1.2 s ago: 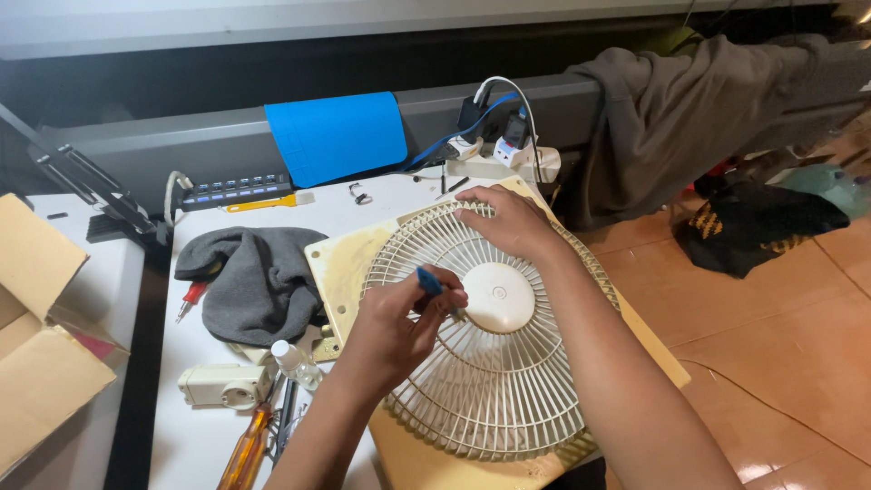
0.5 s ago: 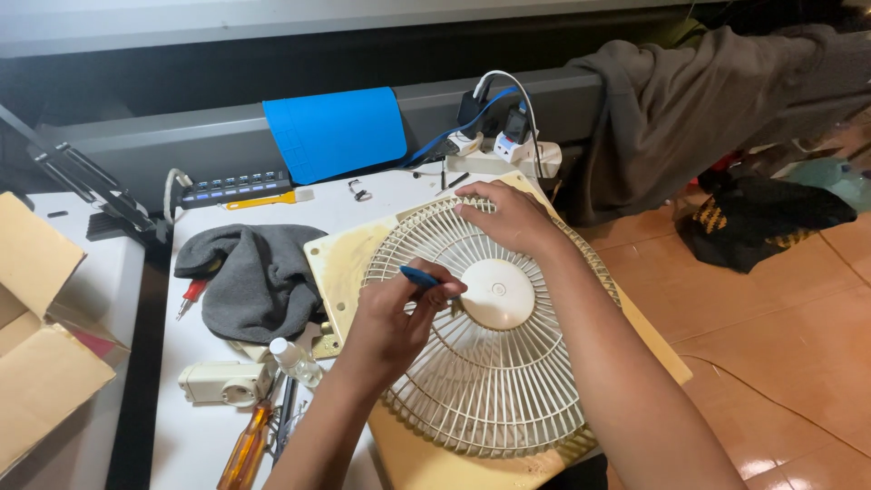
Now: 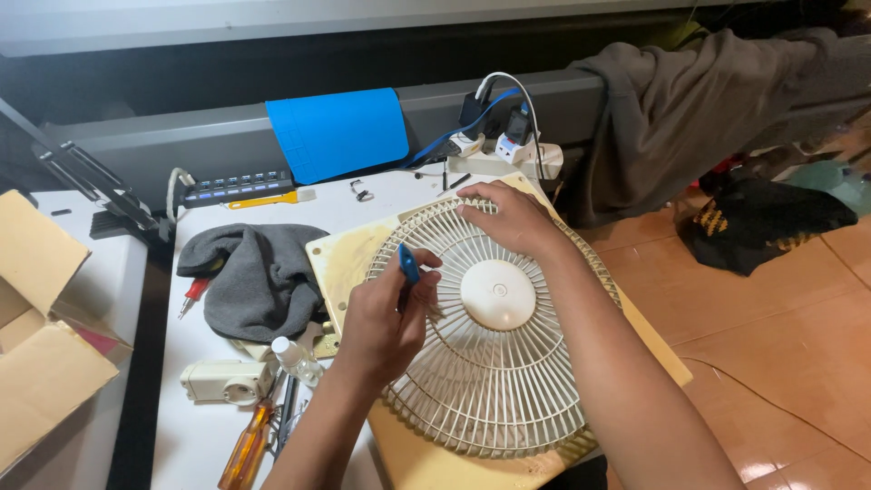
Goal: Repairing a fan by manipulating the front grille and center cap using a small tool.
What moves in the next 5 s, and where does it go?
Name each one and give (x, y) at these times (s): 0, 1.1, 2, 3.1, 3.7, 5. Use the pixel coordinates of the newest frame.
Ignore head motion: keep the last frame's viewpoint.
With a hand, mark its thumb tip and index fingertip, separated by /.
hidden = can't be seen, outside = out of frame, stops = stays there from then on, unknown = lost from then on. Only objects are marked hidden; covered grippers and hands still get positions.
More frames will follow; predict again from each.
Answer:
small blue-handled brush: (412, 272) (399, 268) (414, 274) (414, 269) (416, 266) (393, 254)
cream fan with round grille: (497, 323) (497, 323) (497, 323) (497, 323) (497, 323) (503, 344)
left hand: (433, 278)/(439, 267) (426, 272)/(430, 266) (434, 277)/(431, 268) (429, 275)/(431, 274) (428, 272)/(430, 272) (410, 257)/(409, 245)
right hand: (462, 212)/(457, 198) (459, 212)/(457, 198) (461, 211)/(457, 198) (462, 211)/(456, 198) (461, 210)/(457, 196) (591, 299)/(602, 260)

